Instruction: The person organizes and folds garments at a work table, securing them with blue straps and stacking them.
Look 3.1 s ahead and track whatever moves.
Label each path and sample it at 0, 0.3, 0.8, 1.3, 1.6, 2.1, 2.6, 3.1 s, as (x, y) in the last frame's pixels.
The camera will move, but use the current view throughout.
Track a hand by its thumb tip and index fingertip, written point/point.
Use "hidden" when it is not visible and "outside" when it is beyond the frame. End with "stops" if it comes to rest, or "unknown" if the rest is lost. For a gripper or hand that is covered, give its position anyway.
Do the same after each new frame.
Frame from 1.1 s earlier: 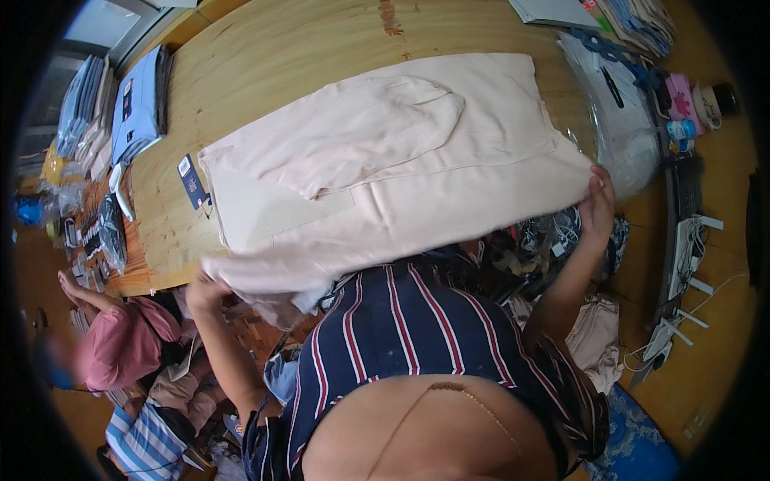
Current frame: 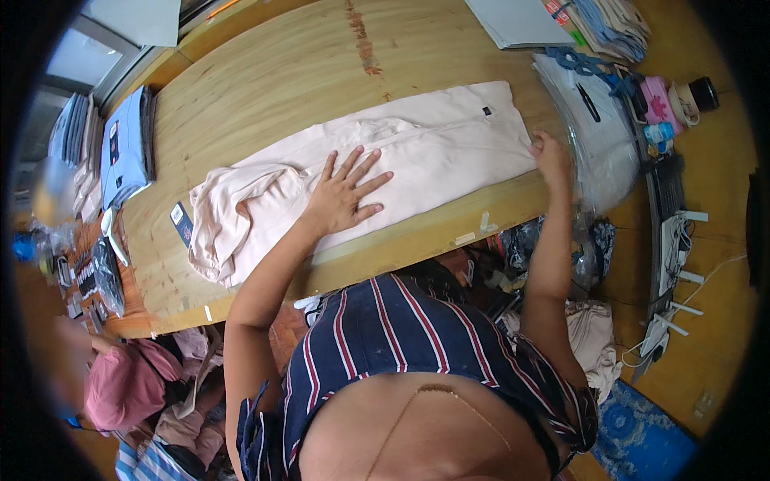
pale pink long-sleeved shirt: (367, 168) (339, 178) (307, 200) (319, 183) (294, 188) (350, 175) (349, 183) (339, 185)
left hand: (382, 208)/(390, 175) (348, 219)/(345, 190) (244, 268)/(220, 260) (244, 260)/(223, 241) (242, 260)/(219, 242) (256, 255)/(243, 228) (308, 215)/(297, 188) (409, 175)/(412, 145)
right hand: (524, 143)/(532, 118) (473, 120)/(480, 100) (215, 122)/(220, 120) (251, 78)/(258, 63) (367, 66)/(346, 51) (488, 133)/(473, 122) (491, 173)/(516, 164) (502, 164)/(518, 150)

